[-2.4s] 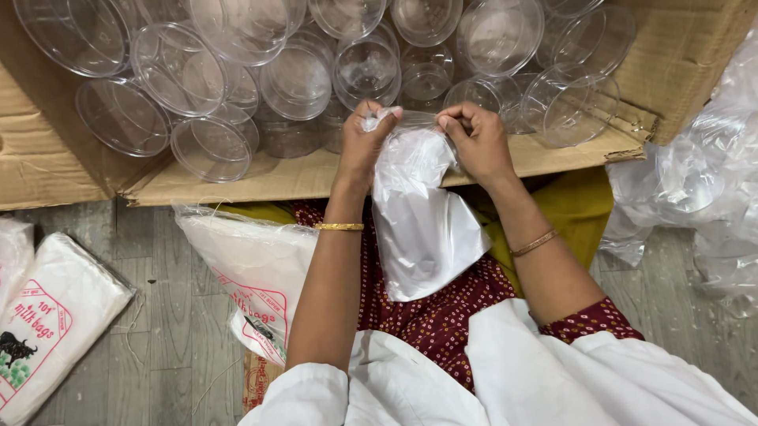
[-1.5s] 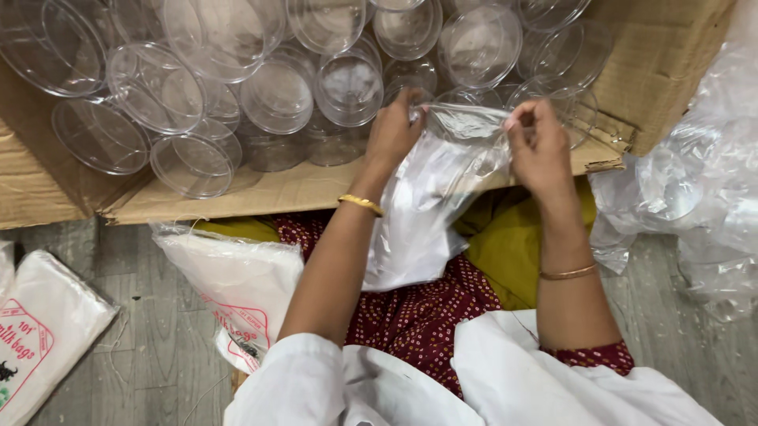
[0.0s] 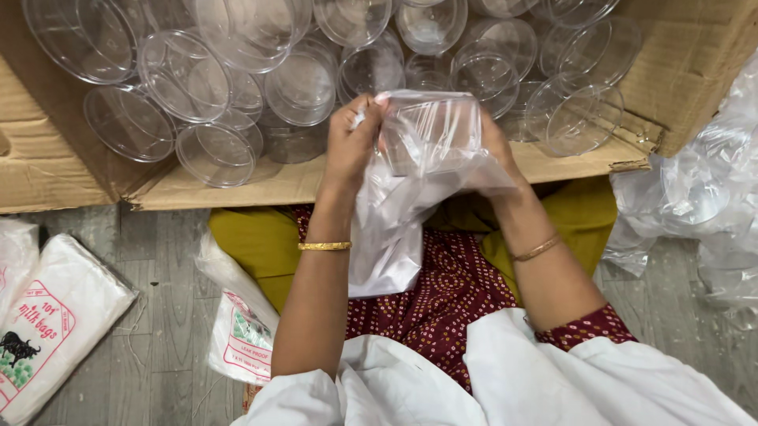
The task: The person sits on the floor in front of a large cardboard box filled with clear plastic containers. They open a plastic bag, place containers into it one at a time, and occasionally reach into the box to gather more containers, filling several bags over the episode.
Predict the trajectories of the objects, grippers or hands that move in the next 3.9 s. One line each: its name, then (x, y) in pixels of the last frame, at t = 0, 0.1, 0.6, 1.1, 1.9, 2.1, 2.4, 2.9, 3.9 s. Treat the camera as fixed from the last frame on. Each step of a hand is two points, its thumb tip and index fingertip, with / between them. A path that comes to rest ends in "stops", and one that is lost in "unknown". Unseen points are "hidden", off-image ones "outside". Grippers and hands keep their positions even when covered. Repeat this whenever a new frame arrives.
bunch of thin plastic bags: (384, 237) (383, 238) (389, 245) (393, 234) (395, 231) (397, 228) (395, 233) (398, 235) (384, 236)
clear plastic bag: (436, 154) (437, 155) (507, 153) hidden hidden hidden hidden hidden hidden
clear plastic bag: hidden hidden hidden hidden hidden hidden (418, 186) (468, 156) (428, 162)
clear round plastic container: (429, 134) (433, 136) (494, 137) hidden hidden hidden hidden hidden hidden
clear round plastic container: (483, 80) (483, 80) (483, 80) (483, 80) (483, 80) (483, 80) (483, 80) (483, 80) (428, 147)
left hand: (382, 105)/(385, 123) (385, 103)/(385, 126) (418, 154)/(425, 141) (413, 149)/(424, 139) (413, 147)/(409, 146) (413, 146)/(409, 144) (415, 141)/(412, 158) (421, 119)/(408, 130) (385, 128)/(398, 141)
right hand: (474, 104)/(442, 104) (466, 116)/(428, 111) (563, 127)/(507, 97) outside/(732, 61) (429, 161)/(428, 159) (433, 158)/(436, 156) (438, 140)/(435, 141) (559, 110)/(550, 104) (450, 134)/(443, 135)

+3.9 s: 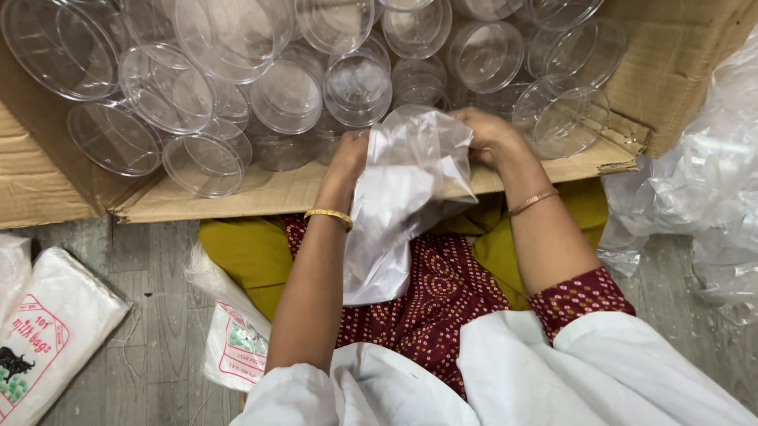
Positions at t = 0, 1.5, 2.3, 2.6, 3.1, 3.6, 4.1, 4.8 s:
bunch of thin plastic bags: (379, 237) (388, 218) (396, 212) (394, 215) (404, 225) (400, 230) (408, 237) (349, 217)
clear plastic bag: hidden hidden hidden hidden (403, 177) (398, 170) (401, 177) (359, 129)
left hand: (375, 126)/(389, 139) (397, 125)/(402, 116) (375, 121)/(379, 115) (381, 129)/(377, 121) (386, 128)/(387, 124) (372, 118)/(377, 110) (376, 122)/(390, 127) (314, 83)/(305, 69)
right hand: (441, 129)/(434, 131) outside/(747, 55) (418, 140)/(416, 138) (420, 143)/(418, 144) (427, 126)/(422, 126) (421, 113)/(418, 114) (427, 108)/(421, 108) (393, 62)/(395, 58)

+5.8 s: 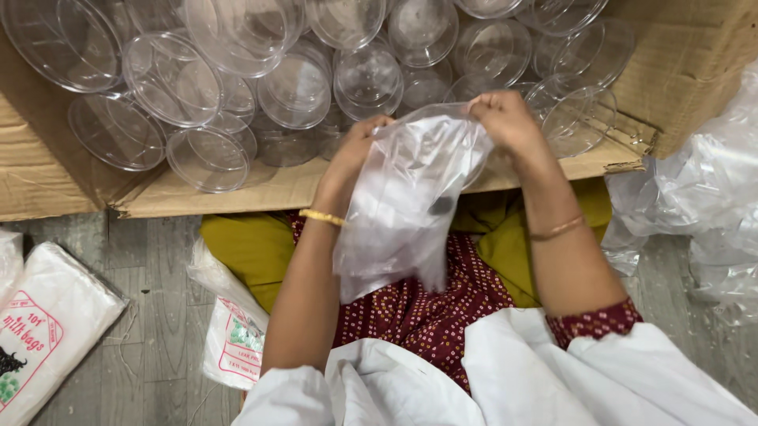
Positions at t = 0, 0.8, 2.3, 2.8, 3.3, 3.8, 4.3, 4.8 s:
bunch of thin plastic bags: (385, 225) (400, 242) (420, 208) (419, 220) (436, 232) (434, 228) (399, 217) (390, 221)
clear plastic bag: (415, 183) (442, 183) hidden hidden hidden hidden hidden hidden
clear plastic bag: hidden hidden hidden (434, 178) (449, 191) (475, 164) (503, 79) (433, 92)
clear round plastic container: (432, 142) (445, 160) hidden hidden hidden hidden hidden hidden
clear round plastic container: hidden hidden (478, 111) (478, 111) (478, 111) (478, 111) (458, 152) (429, 154)
left hand: (382, 126)/(393, 122) (407, 110)/(403, 116) (425, 132)/(428, 118) (427, 132)/(425, 128) (397, 120)/(412, 136) (440, 136)/(432, 133) (395, 127)/(393, 125) (391, 156)/(382, 152)
right hand: (467, 103)/(461, 112) (471, 110)/(448, 114) (453, 149)/(457, 140) (464, 142)/(456, 134) (498, 139)/(491, 160) (509, 80)/(500, 71) (463, 130)/(460, 126) (451, 147)/(444, 139)

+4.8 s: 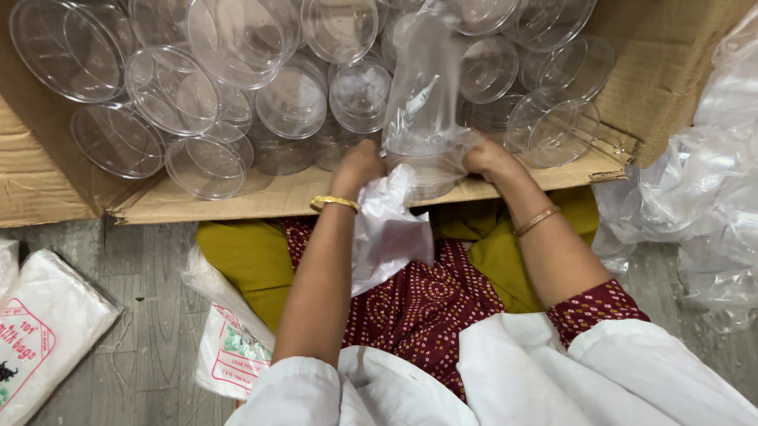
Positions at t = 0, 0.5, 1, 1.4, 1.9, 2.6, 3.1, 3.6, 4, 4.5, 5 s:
bunch of thin plastic bags: (386, 227) (401, 225) (407, 243) (434, 203) (429, 201) (421, 207) (420, 210) (399, 210) (398, 216) (397, 211) (386, 211)
clear plastic bag: (426, 101) (464, 113) (477, 203) (723, 129) hidden hidden hidden hidden hidden hidden hidden
clear plastic bag: hidden hidden hidden hidden hidden hidden hidden hidden (408, 181) (407, 146) (382, 141)
clear round plastic container: (424, 160) (455, 155) (476, 193) (721, 141) hidden hidden hidden hidden hidden hidden hidden
left hand: (387, 163)/(378, 160) (416, 110)/(413, 117) (454, 135)/(453, 134) (434, 135)/(430, 104) (429, 127)/(422, 124) (435, 132)/(431, 131) (434, 132)/(444, 143) (362, 106)/(367, 129) (385, 110)/(393, 136) (332, 89)/(344, 108) (342, 104)/(332, 79)
right hand: (445, 154)/(438, 146) (469, 118)/(449, 118) (525, 135)/(471, 148) outside/(750, 44) (451, 156)/(454, 131) (457, 146)/(455, 143) (465, 138)/(457, 138) (489, 164)/(471, 177) (404, 142)/(403, 127) (496, 92)/(477, 102) (415, 91)/(404, 68)

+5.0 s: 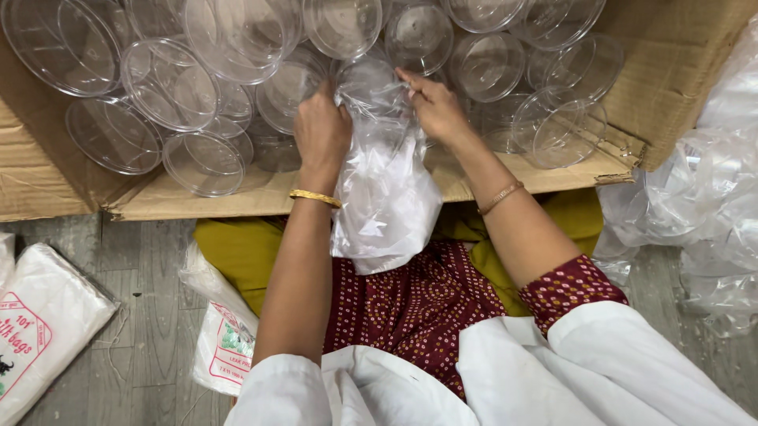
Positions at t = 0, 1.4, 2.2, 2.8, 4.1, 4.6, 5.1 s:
bunch of thin plastic bags: (385, 213) (395, 230) (428, 229) (463, 229) (541, 235) (540, 255) (546, 255)
clear plastic bag: (381, 142) (403, 182) (405, 211) (755, 114) hidden hidden hidden
clear round plastic container: (372, 89) (402, 170) (419, 195) (744, 94) hidden hidden hidden
pile of bagged containers: (699, 195) (699, 195) (699, 195) (699, 195) (722, 151) (719, 155) (754, 180)
left hand: (341, 104)/(332, 79) (380, 130)/(393, 138) (420, 118)/(418, 139) (494, 158)/(491, 157) (625, 199)/(614, 205) (611, 194)/(636, 180) (604, 207)/(631, 194)
right hand: (416, 91)/(405, 68) (448, 153)/(445, 150) (473, 144)/(409, 138) outside outside outside outside

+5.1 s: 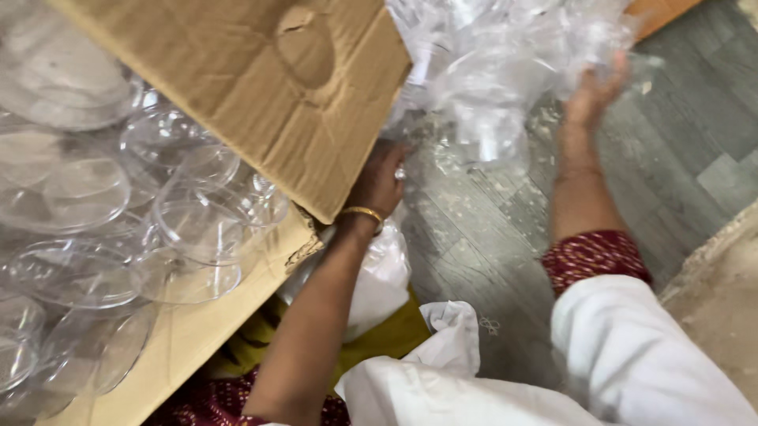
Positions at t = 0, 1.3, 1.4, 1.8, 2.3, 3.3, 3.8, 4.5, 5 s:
bunch of thin plastic bags: (373, 266) (379, 277) (381, 278) (335, 344) (142, 420) (170, 405) (160, 412) (175, 359) outside
clear plastic bag: hidden hidden hidden hidden hidden (163, 365) (150, 338) (147, 271) (59, 393)
clear round plastic container: hidden hidden hidden hidden hidden (68, 251) (68, 251) (98, 221) outside
pile of bagged containers: (497, 59) outside outside (276, 209) stops
left hand: (396, 175)/(406, 150) (407, 169)/(384, 129) (408, 169)/(385, 127) (393, 258)/(395, 247) outside/(14, 307) (59, 342)/(33, 310) (63, 321)/(100, 312) (77, 243)/(72, 241) outside
right hand: (590, 46)/(649, 15) (409, 16)/outside (419, 12)/outside (310, 45)/(332, 0) outside (81, 299)/(78, 290) (73, 275)/(78, 273) (84, 200)/(73, 191) (9, 305)/outside

